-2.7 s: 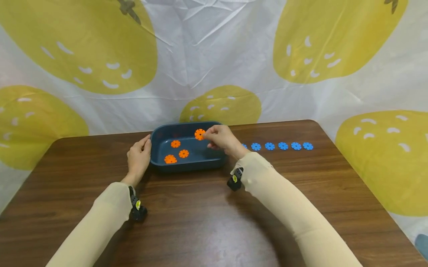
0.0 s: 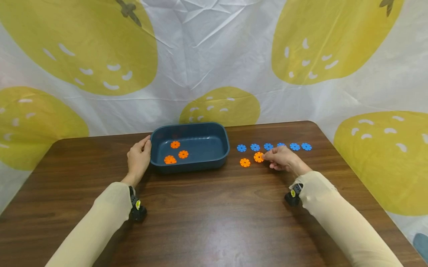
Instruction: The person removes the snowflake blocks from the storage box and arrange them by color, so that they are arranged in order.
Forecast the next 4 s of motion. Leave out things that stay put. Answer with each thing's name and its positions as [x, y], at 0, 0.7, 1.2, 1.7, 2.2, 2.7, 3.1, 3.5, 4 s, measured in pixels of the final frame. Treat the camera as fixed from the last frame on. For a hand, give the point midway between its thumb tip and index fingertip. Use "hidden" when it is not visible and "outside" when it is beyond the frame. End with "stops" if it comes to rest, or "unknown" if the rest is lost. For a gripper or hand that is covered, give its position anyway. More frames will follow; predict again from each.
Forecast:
right hand: [262, 157] [263, 159] [264, 161] [264, 161] [264, 161] [264, 161] [264, 161] [264, 156] [248, 144]

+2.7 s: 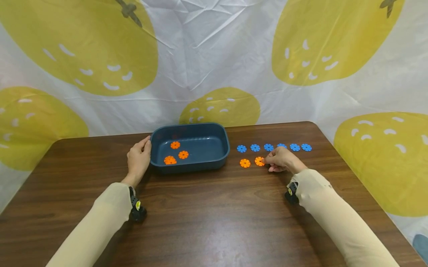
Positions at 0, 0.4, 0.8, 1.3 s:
right hand: [264, 161] [264, 161] [264, 157] [248, 144]

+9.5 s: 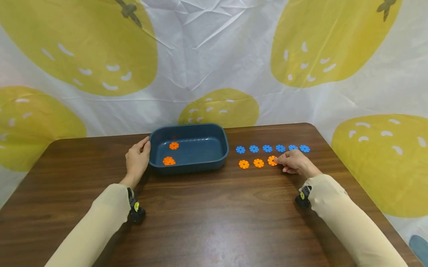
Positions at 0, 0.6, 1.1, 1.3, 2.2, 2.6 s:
right hand: [275, 161] [275, 161] [275, 161] [275, 161] [275, 156] [249, 144]

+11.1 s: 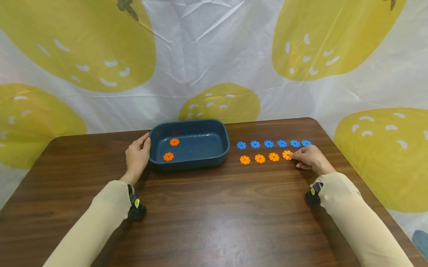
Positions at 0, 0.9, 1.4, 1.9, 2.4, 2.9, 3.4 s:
right hand: [289, 157] [290, 158] [290, 158] [290, 158] [290, 157] [291, 152] [267, 138]

